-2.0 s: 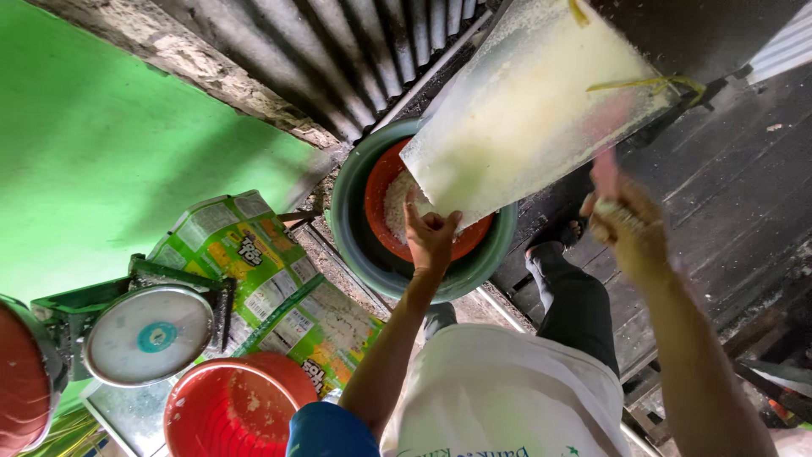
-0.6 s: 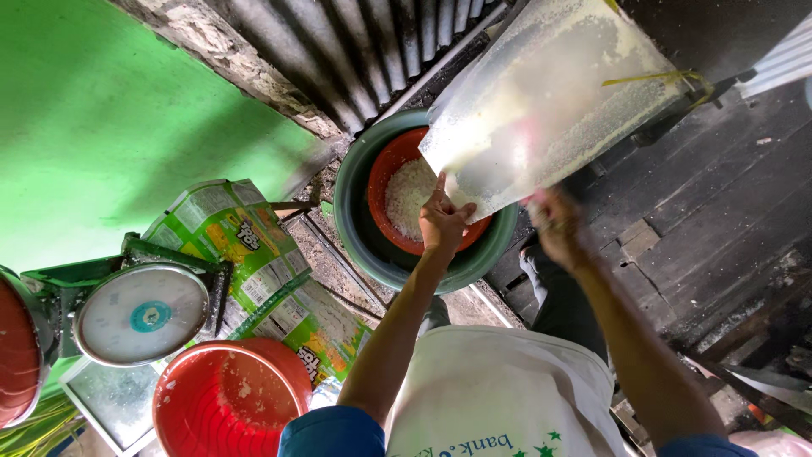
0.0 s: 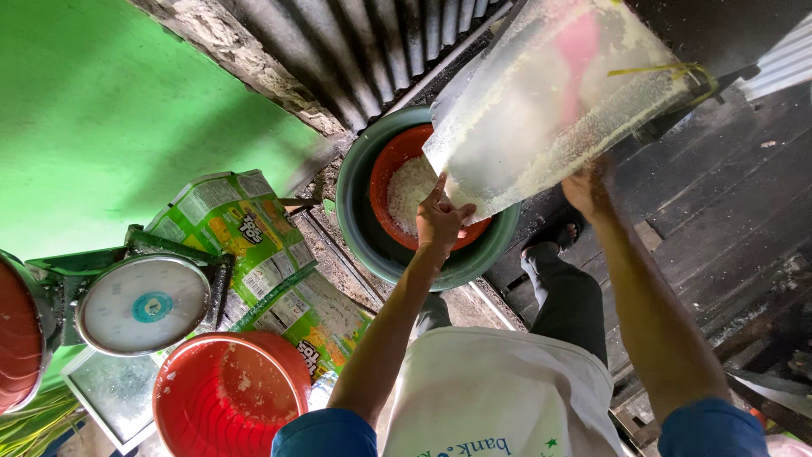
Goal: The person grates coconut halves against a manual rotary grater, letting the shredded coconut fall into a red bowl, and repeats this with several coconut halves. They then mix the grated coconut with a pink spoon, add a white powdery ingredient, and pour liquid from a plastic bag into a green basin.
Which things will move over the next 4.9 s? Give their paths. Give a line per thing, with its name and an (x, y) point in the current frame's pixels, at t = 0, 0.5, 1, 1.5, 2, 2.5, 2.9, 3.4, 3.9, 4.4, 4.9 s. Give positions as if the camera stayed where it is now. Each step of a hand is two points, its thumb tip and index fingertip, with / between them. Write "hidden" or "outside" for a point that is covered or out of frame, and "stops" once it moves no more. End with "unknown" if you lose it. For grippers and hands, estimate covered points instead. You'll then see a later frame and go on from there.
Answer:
pink plastic spoon: (575, 74) (526, 132) (500, 212) (471, 278) (441, 320) (479, 331) hidden hidden hidden hidden hidden
translucent plastic sheet: (548, 104) (517, 134) (524, 164) (545, 176) (545, 227) (553, 250) (538, 283) (546, 312) (557, 286) (549, 299) (542, 306)
red plastic bowl: (426, 189) (426, 189) (426, 189) (426, 189) (426, 189) (426, 189) (426, 189) (426, 189) (426, 189) (426, 189) (415, 311)
left hand: (475, 207)/(443, 170) (447, 234)/(415, 195) (445, 260)/(413, 219) (459, 267)/(430, 229) (458, 305)/(439, 270) (459, 319)/(440, 286) (453, 350)/(436, 313) (457, 372)/(444, 332) (459, 361)/(443, 324) (458, 367)/(441, 330) (419, 364)/(398, 333)
right hand: (563, 143)/(561, 137) (522, 198)/(520, 197) (515, 268)/(510, 229) (489, 313)/(481, 287) (451, 343)/(437, 324) (482, 367)/(484, 339) (498, 273)/(517, 257) (465, 322)/(483, 297) (502, 276)/(531, 247) (430, 369)/(441, 334) (432, 371)/(445, 334)

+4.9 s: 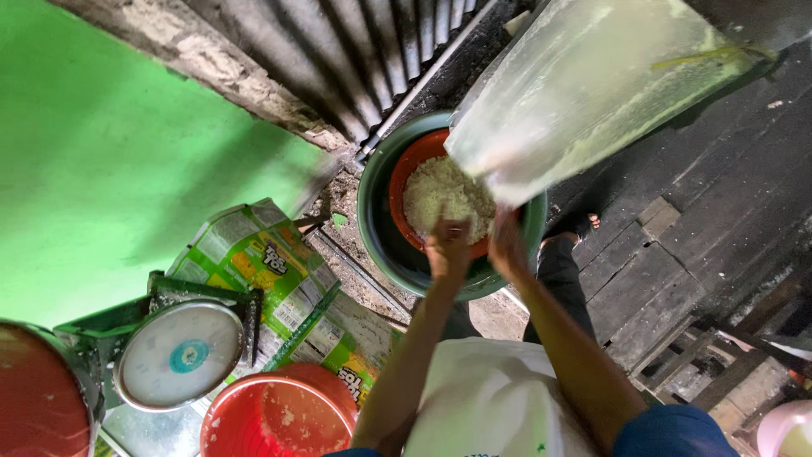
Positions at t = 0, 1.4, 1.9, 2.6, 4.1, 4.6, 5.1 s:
pink plastic spoon: hidden (511, 222) (163, 276) (260, 279) (270, 268) hidden hidden
red plastic bowl: (449, 196) (421, 249) (180, 321) (219, 333) (349, 284) stops
red plastic bowl: (38, 394) (38, 394) (38, 394) (38, 394) (38, 394) outside outside
left hand: (467, 214)/(440, 196) (369, 293)/(367, 287) outside outside (263, 345)/(226, 327) outside outside
right hand: (481, 216)/(489, 176) (512, 261)/(509, 247) (214, 341)/(231, 316) (292, 339)/(312, 329) (290, 313)/(295, 303) unknown

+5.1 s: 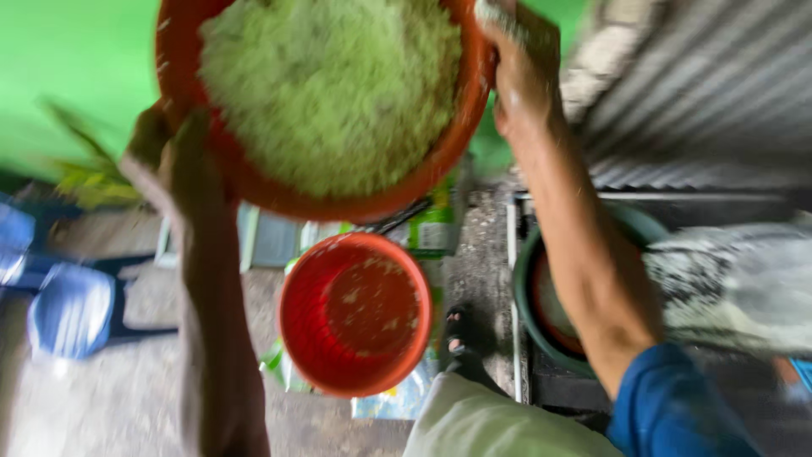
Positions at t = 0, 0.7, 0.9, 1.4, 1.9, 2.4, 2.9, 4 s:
red plastic bowl: (327, 89) outside outside outside outside outside stops
left hand: (202, 106)/(200, 120) outside outside outside outside outside outside outside/(664, 444)

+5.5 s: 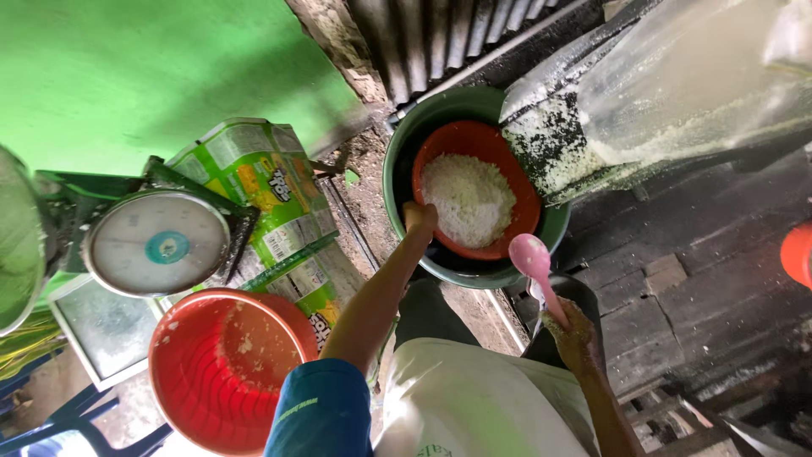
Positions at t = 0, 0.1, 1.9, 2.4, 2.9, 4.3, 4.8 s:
pink plastic spoon: (538, 273) (538, 271) hidden hidden hidden (417, 174) (450, 219)
red plastic bowl: (476, 190) (472, 194) outside outside outside outside outside
left hand: (431, 196)/(426, 200) (426, 197)/(421, 196) outside outside outside (421, 281)/(403, 266) (418, 284)/(401, 272)

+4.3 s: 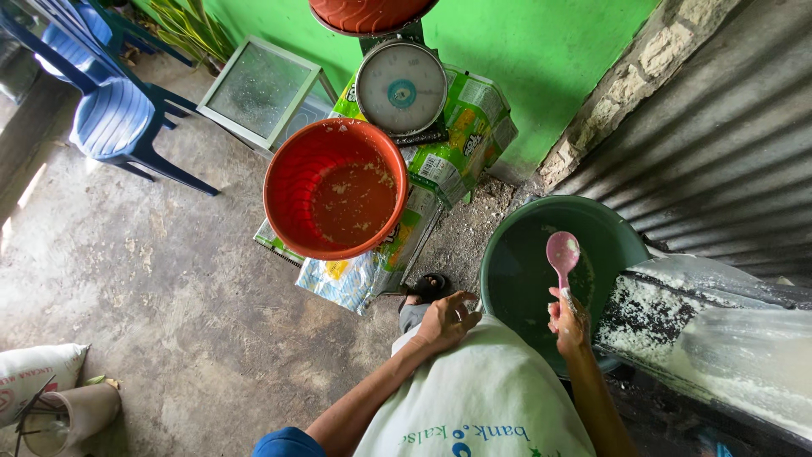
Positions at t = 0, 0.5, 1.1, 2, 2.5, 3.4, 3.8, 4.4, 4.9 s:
pink plastic spoon: (562, 264) (542, 310) (597, 360) (667, 337) (659, 341) (603, 362) (597, 378) (590, 386) (680, 407)
translucent plastic sheet: (749, 355) (749, 355) (749, 355) (749, 355) (749, 355) (749, 355) (749, 355) outside (758, 428)
red plastic bowl: (335, 188) (335, 188) (335, 188) (335, 188) (330, 227) (558, 320) (565, 322) stops
left hand: (479, 318)/(475, 297) (473, 317)/(468, 298) (494, 320)/(491, 286) (376, 260)/(390, 267) (336, 289)/(339, 276) (536, 319)/(522, 266) (703, 394)/(677, 371) (722, 414)/(700, 399) (616, 358)/(601, 340)
right hand: (561, 270)/(544, 272) (537, 313)/(533, 309) (582, 346)/(591, 346) (655, 326)/(664, 326) (633, 351)/(641, 340) (582, 374)/(598, 362) (585, 372)/(605, 371) (575, 388)/(572, 379) (656, 371)/(659, 365)

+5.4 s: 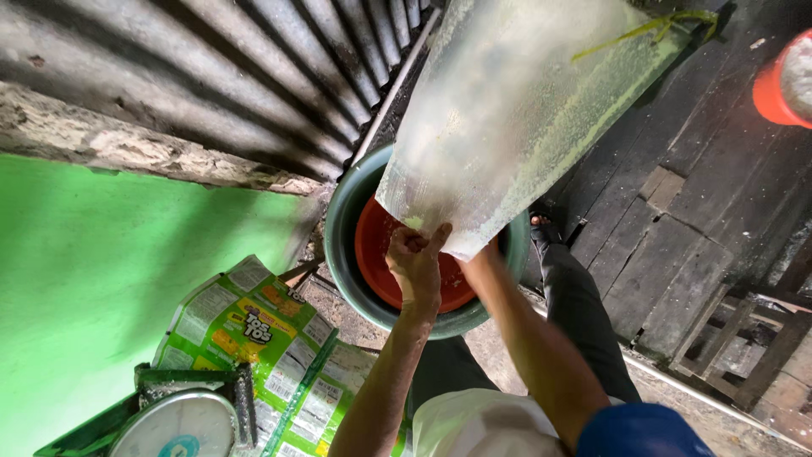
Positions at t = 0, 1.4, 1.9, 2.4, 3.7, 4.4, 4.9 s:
pink plastic spoon: hidden (535, 62) (520, 121) (430, 205) (391, 243) outside hidden
translucent plastic sheet: (520, 117) (519, 110) (521, 104) (417, 110) stops
left hand: (446, 226)/(428, 237) (455, 230)/(439, 243) (460, 227)/(442, 237) (402, 242)/(352, 245) (371, 302)/(371, 288) (220, 436)/(221, 415) outside
right hand: (460, 174)/(458, 170) (487, 98)/(481, 95) (456, 163)/(451, 160) (444, 217)/(447, 206) (423, 252)/(406, 250) outside outside

